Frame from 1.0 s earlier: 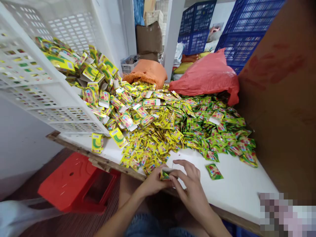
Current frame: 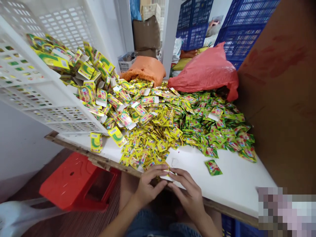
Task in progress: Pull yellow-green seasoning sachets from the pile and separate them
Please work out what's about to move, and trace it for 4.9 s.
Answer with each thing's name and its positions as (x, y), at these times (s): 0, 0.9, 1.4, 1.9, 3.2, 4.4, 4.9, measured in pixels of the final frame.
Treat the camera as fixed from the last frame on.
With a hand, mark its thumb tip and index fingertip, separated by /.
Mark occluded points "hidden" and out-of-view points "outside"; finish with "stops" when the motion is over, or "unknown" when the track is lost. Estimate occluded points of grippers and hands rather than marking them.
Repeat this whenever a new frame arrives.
small yellow-green carton: (117, 136) (117, 136) (115, 134) (148, 165) (169, 175) (177, 183) (177, 186)
bunch of yellow-green sachets: hidden hidden hidden (187, 139) (203, 161) (194, 170) (185, 176)
left hand: (165, 180)/(169, 174) (134, 153)/(134, 146) (124, 140)/(114, 134) (153, 168)/(152, 164) (173, 173)/(172, 168) (186, 192)/(185, 189) (185, 194)/(185, 192)

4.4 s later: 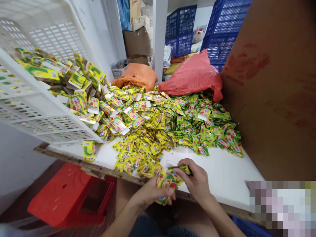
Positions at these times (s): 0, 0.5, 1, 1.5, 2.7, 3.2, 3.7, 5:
small yellow-green carton: (166, 185) (166, 188) (165, 175) (162, 175) (159, 181) (162, 185) hidden hidden
small yellow-green carton: (119, 125) (119, 125) (119, 125) (119, 125) (119, 125) (119, 125) (116, 122) (151, 177)
bunch of yellow-green sachets: (182, 170) (175, 177) (167, 172) hidden hidden hidden hidden hidden
left hand: (175, 192)/(175, 190) (174, 194)/(176, 194) (173, 183)/(173, 175) (165, 178)/(164, 168) (159, 182)/(161, 178) (155, 186)/(160, 177) (121, 128)/(128, 125) (160, 172)/(158, 166)
right hand: (175, 169)/(178, 167) (170, 173)/(171, 176) (175, 173)/(170, 168) (170, 179)/(169, 171) (167, 185)/(164, 181) (177, 193)/(171, 186) (198, 207)/(194, 195) (196, 164)/(193, 161)

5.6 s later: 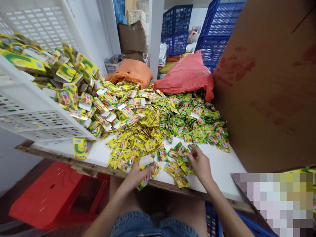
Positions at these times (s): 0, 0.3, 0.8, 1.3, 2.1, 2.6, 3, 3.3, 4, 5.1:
small yellow-green carton: (145, 173) (150, 176) (156, 184) (167, 179) (167, 180) (159, 193) (158, 187) (158, 176) (157, 169) (154, 170)
bunch of yellow-green sachets: hidden (187, 180) (186, 175) (184, 178) (184, 167) (169, 177) (164, 176) (165, 168) (160, 169) hidden
left hand: (155, 166)/(154, 163) (160, 171)/(160, 168) (172, 181)/(171, 177) (184, 178)/(184, 175) (178, 180)/(176, 169) (177, 195)/(174, 173) (176, 198)/(175, 175) (170, 190)/(170, 155) (166, 182)/(166, 154) (154, 174)/(158, 169)
right hand: (187, 151)/(189, 146) (191, 174)/(193, 178) (190, 171)/(190, 168) (184, 174)/(184, 173) (188, 161)/(186, 160) (167, 171)/(171, 176) (163, 165)/(161, 172) (167, 169)/(163, 164) (162, 176)/(158, 169) (162, 177)/(158, 170)

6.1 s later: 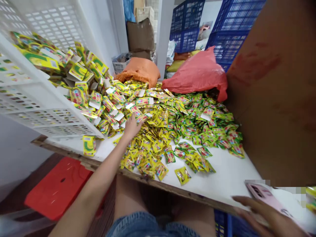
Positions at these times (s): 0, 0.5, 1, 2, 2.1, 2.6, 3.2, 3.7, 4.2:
small yellow-green carton: (140, 119) (143, 135) (154, 163) (166, 181) (167, 182) (167, 179) (168, 179) (168, 172) (165, 172)
bunch of yellow-green sachets: hidden (170, 152) (184, 174) (174, 174) (173, 174) (172, 174) hidden hidden hidden
left hand: (144, 123)/(138, 115) (148, 141)/(143, 134) (159, 164)/(158, 160) (178, 193)/(175, 184) (179, 193)/(176, 185) (179, 189)/(175, 184) (178, 187)/(179, 174) (172, 179)/(169, 164) (167, 175)/(163, 167)
right hand: (229, 207)/(227, 196) (171, 156)/(167, 150) (181, 172)/(182, 171) (179, 174)/(172, 173) (180, 174)/(172, 174) (176, 170)/(171, 172) (172, 174)/(166, 168) (172, 179)/(170, 172) (174, 176)/(170, 170)

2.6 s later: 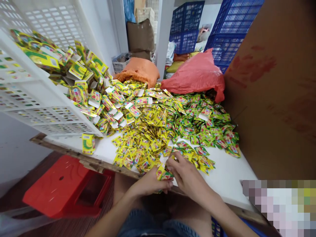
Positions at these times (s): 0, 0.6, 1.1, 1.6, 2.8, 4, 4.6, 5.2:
small yellow-green carton: (163, 176) (164, 176) (164, 169) (161, 169) (161, 171) hidden hidden hidden
small yellow-green carton: hidden hidden hidden hidden hidden (125, 118) (168, 211) (153, 196)
bunch of yellow-green sachets: hidden hidden hidden hidden hidden hidden (168, 149) (172, 154)
left hand: (174, 186)/(171, 181) (174, 184)/(175, 172) (168, 176)/(165, 162) (164, 173)/(160, 165) (164, 170)/(166, 169) (130, 120)/(132, 118) (167, 207)/(168, 207) (159, 187)/(163, 183)
right hand: (172, 167)/(167, 169) (168, 171)/(162, 165) (168, 176)/(166, 170) (170, 174)/(167, 168) (170, 173)/(166, 170) (209, 193)/(206, 188) (165, 153)/(164, 146) (170, 155)/(172, 160)

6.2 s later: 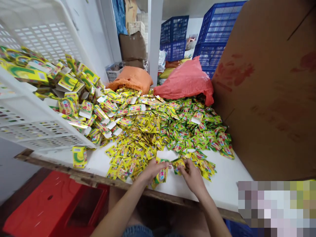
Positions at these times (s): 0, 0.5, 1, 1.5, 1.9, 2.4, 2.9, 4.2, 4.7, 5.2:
small yellow-green carton: (160, 173) (159, 180) (160, 189) (161, 193) (161, 190) (167, 177) (165, 184) (164, 182) hidden hidden
small yellow-green carton: (80, 157) (80, 157) (80, 157) (80, 157) (80, 157) (80, 157) (80, 157) (80, 157) (78, 153) (148, 193)
bunch of yellow-green sachets: (179, 165) (182, 174) (168, 173) (170, 180) (166, 174) hidden hidden hidden hidden hidden
left hand: (171, 164)/(171, 161) (170, 180)/(169, 175) (174, 191)/(171, 185) (175, 194)/(172, 190) (174, 190)/(174, 178) (173, 181)/(168, 171) (165, 180)/(167, 180) (164, 186)/(166, 178) (92, 150)/(76, 147) unknown
right hand: (179, 165)/(180, 165) (183, 173)/(183, 169) (177, 177)/(168, 175) (171, 181)/(166, 182) (169, 177)/(165, 169) (173, 182)/(175, 173) (172, 183)/(169, 179) (178, 190)/(171, 183) unknown

